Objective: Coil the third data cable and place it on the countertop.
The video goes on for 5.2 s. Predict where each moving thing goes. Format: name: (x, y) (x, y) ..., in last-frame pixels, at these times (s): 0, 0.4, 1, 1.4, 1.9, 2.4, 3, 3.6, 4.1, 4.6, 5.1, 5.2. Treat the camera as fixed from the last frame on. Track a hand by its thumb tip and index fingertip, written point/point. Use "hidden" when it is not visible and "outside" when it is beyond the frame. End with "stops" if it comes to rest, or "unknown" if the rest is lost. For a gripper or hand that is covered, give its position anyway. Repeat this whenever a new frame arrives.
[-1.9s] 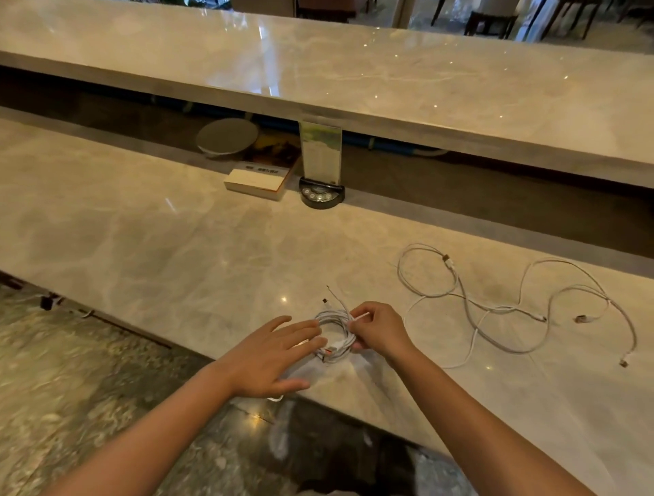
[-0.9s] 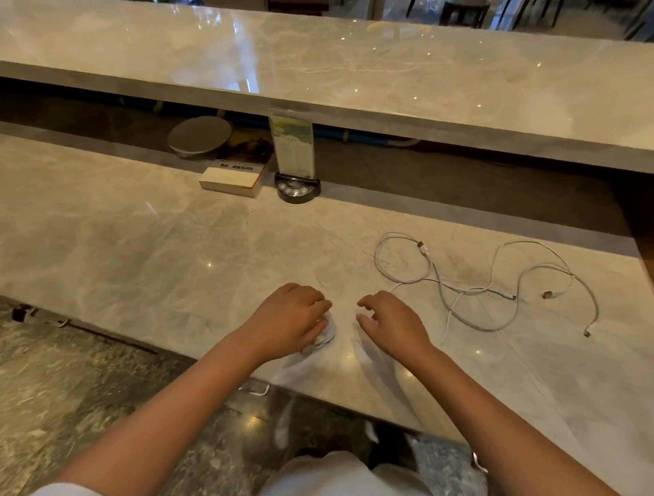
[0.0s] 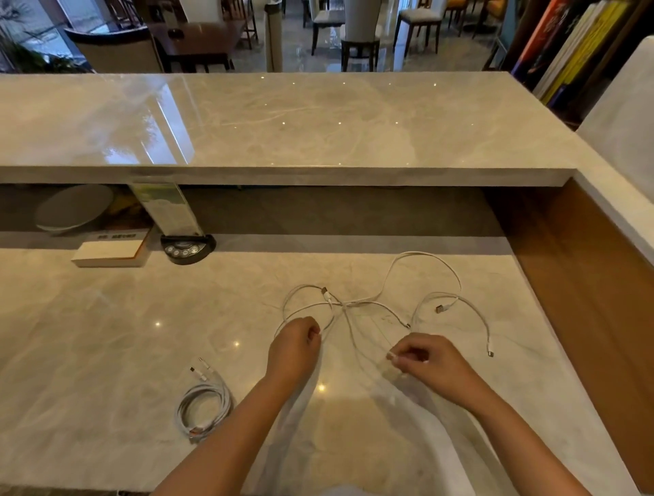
white round data cable: (373, 337) (390, 292) (352, 328) (339, 346) (359, 333) (370, 336) (362, 301) (349, 293) (351, 220) (383, 289) stops
left hand: (313, 333)/(317, 337) (346, 287)/(362, 302) (324, 240)/(341, 240) (312, 213)/(322, 213) (378, 314)/(378, 336) (354, 244)/(367, 257) (352, 240)/(362, 244) (354, 268)/(360, 285) (315, 153)/(333, 151) (377, 246)/(397, 264) (367, 264)/(382, 269) (361, 262)/(375, 266)
right hand: (392, 360)/(389, 361) (407, 327)/(406, 323) (384, 373)/(371, 363) (390, 406)/(378, 391) (372, 244)/(352, 252) (357, 287)/(351, 287) (419, 223)/(405, 220) (455, 184)/(457, 186) (380, 260)/(378, 263) (372, 256)/(380, 253) (373, 249)/(379, 233) (376, 254)/(383, 206)

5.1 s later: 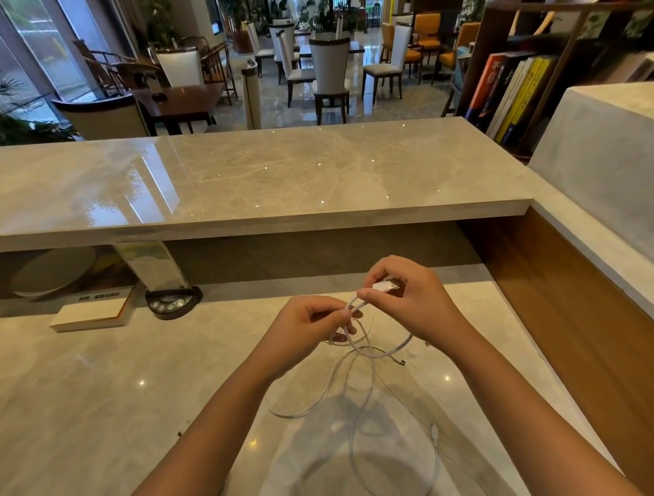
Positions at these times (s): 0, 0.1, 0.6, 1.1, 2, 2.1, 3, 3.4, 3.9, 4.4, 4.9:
white round data cable: (374, 332) (373, 328) (367, 333) (367, 327) (363, 307) (360, 306) (306, 310) (313, 326) (316, 336) (330, 340) (320, 319)
left hand: (350, 307)/(365, 311) (345, 305)/(358, 308) (347, 308)/(360, 310) (340, 302)/(358, 300) (337, 289)/(352, 305) (339, 290)/(355, 302) (256, 291)/(271, 286) (288, 309)/(305, 310) (290, 317)/(304, 320) (315, 330)/(327, 332) (312, 313)/(330, 306)
right hand: (354, 292)/(358, 277) (358, 296)/(359, 251) (366, 303)/(361, 302) (364, 293)/(371, 285) (386, 261)/(387, 262) (382, 263)/(381, 265) (407, 300)/(411, 317) (377, 305)/(364, 292) (360, 341)/(366, 352) (343, 294)/(356, 313) (318, 343)/(312, 304)

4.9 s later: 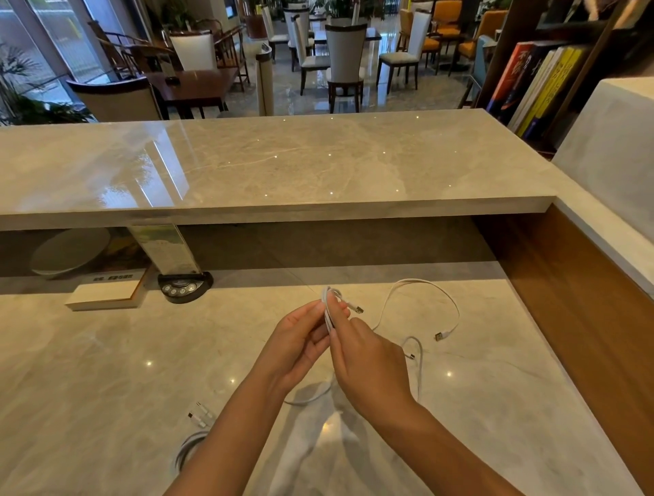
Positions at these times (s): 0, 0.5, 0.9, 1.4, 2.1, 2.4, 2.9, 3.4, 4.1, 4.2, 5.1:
white round data cable: (333, 309) (325, 307) (327, 316) (343, 333) (328, 299) (317, 299) (348, 322) (353, 327) (359, 336) (361, 337) (359, 332)
left hand: (325, 303)/(343, 297) (303, 292)/(313, 289) (314, 301)/(323, 302) (329, 325)/(339, 325) (323, 303)/(342, 296) (300, 296)/(310, 291) (331, 321)/(335, 318) (329, 313)/(340, 316) (340, 323)/(347, 327) (340, 323)/(350, 329) (339, 319)/(350, 321)
right hand: (331, 333)/(326, 294) (356, 345)/(348, 353) (399, 323)/(399, 332) (359, 278)/(362, 292) (333, 321)/(325, 296) (365, 341)/(363, 337) (403, 309)/(406, 299) (383, 322)/(369, 321) (362, 318)/(361, 318) (367, 308)/(367, 309) (407, 312)/(404, 317)

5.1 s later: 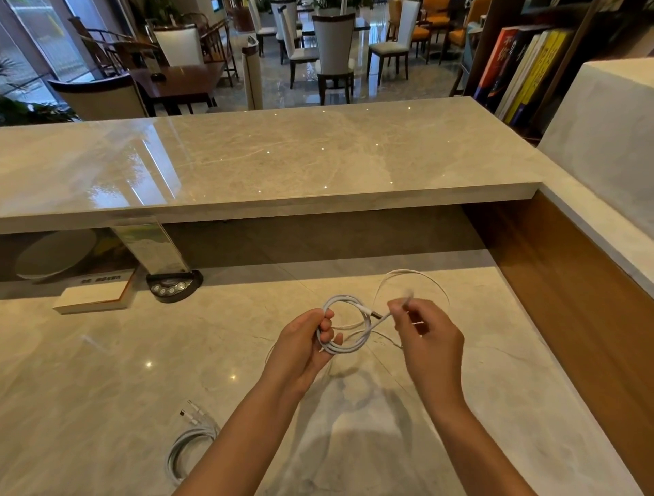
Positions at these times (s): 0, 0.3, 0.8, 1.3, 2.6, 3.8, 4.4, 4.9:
white round data cable: (345, 324) (350, 330) (348, 345) (349, 324) (354, 336) (346, 345) (300, 367) (177, 441)
left hand: (326, 312)/(336, 314) (330, 314)/(344, 320) (340, 311)/(351, 327) (323, 313)/(345, 316) (329, 315)/(341, 326) (318, 331)/(326, 305) (279, 388)/(289, 383) (148, 487)/(167, 442)
right hand: (393, 302)/(389, 308) (383, 308)/(377, 315) (365, 319)/(358, 333) (370, 306)/(357, 319) (347, 311)/(346, 305) (355, 319)/(347, 326) (303, 336)/(307, 355) (199, 404)/(201, 407)

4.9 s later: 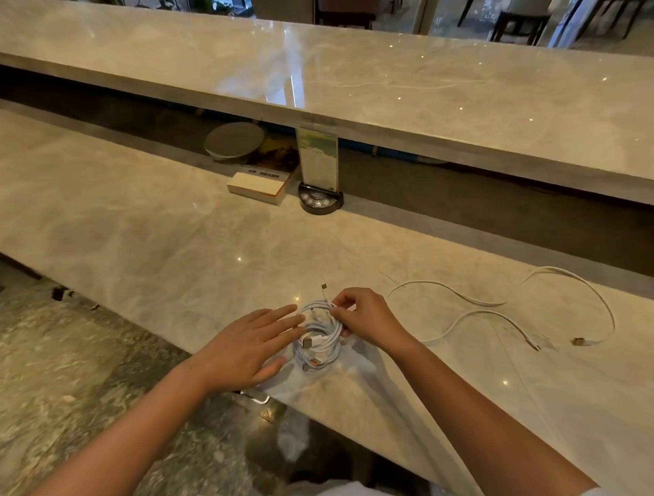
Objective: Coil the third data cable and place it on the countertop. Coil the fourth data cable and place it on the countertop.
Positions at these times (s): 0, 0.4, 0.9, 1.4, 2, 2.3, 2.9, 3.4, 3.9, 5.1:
white round data cable: (319, 327) (314, 339) (327, 336) stops
white flat data cable: (493, 304) (493, 304) (493, 304) (493, 304) (493, 304) (508, 296) (532, 304) (506, 278) (505, 317) (517, 324)
left hand: (291, 349)/(304, 324) (289, 378)/(307, 338) (289, 366)/(310, 330) (394, 325)/(390, 309) (442, 336)/(443, 329) (471, 281)/(483, 276) (545, 327)/(564, 343) (473, 272)/(496, 278) (536, 307)/(550, 321) (525, 309)/(522, 330)
right hand: (333, 307)/(333, 310) (329, 324)/(330, 326) (331, 325)/(335, 316) (420, 325)/(422, 316) (592, 362)/(583, 336) (570, 330)/(574, 331) outside outside (567, 313)/(544, 320) (544, 318)/(540, 272)

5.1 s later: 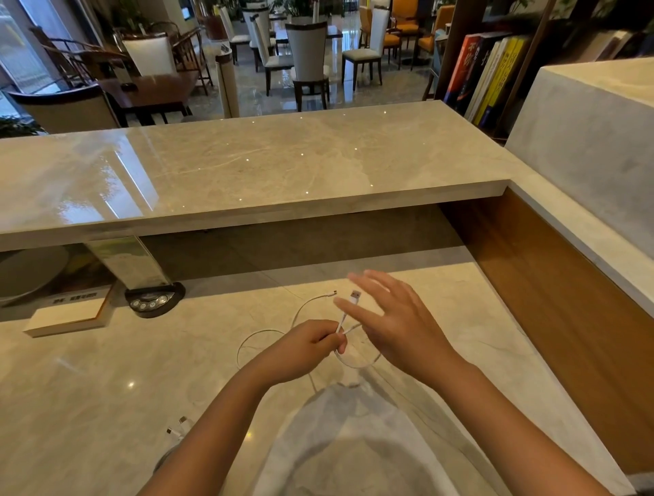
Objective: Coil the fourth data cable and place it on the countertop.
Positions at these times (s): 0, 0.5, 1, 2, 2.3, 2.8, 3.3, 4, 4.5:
white flat data cable: (347, 346) (355, 329) (357, 325) (352, 310) (326, 314) (284, 293) (322, 317) (335, 335) (322, 325)
left hand: (344, 331)/(346, 353) (340, 315)/(356, 315) (342, 312)/(359, 308) (333, 293)/(352, 290) (309, 279)/(325, 271) (244, 262)/(256, 254) (303, 280)/(311, 278) (319, 318)/(329, 323) (315, 308)/(333, 305)
right hand: (366, 328)/(341, 296) (371, 298)/(362, 289) (367, 296)/(375, 297) (382, 281)/(370, 277) (337, 342)/(324, 368) (411, 333)/(417, 352) (325, 347)/(311, 357) (363, 289)/(373, 302) (323, 321)/(319, 326)

